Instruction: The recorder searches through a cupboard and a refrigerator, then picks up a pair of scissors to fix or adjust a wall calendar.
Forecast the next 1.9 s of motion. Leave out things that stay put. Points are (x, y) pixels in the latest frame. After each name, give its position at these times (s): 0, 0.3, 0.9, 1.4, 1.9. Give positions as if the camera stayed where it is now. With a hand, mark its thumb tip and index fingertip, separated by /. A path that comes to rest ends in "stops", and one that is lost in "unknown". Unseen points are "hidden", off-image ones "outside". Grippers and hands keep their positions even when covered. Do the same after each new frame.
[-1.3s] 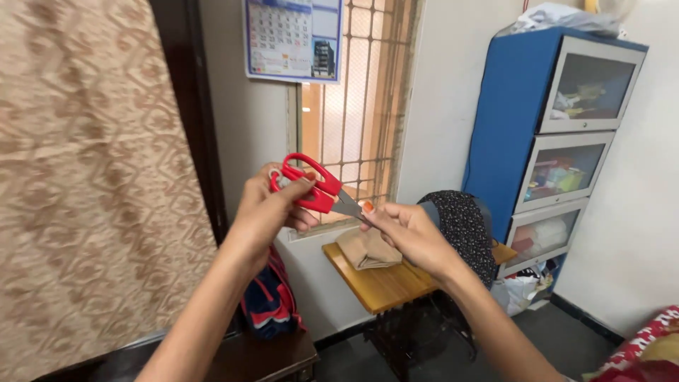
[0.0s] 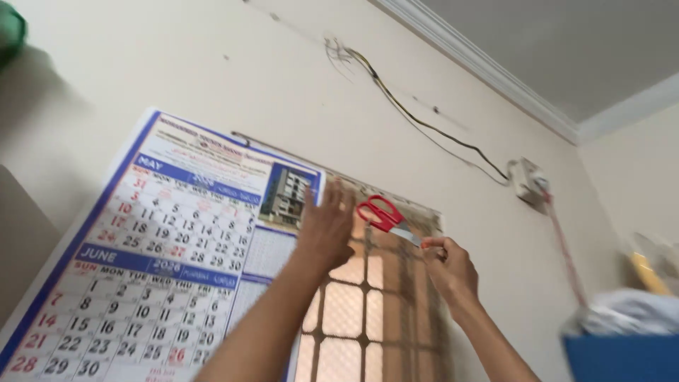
red-handled scissors: (396, 226) (375, 207) (348, 214) (348, 214) hidden
left hand: (348, 249)/(349, 189) (338, 229)/(349, 187) (311, 267)/(326, 213) (261, 291)/(275, 230) unknown
right hand: (427, 252)/(427, 249) (391, 227)/(391, 225) (353, 241)/(365, 243) (316, 211)/(322, 219) outside

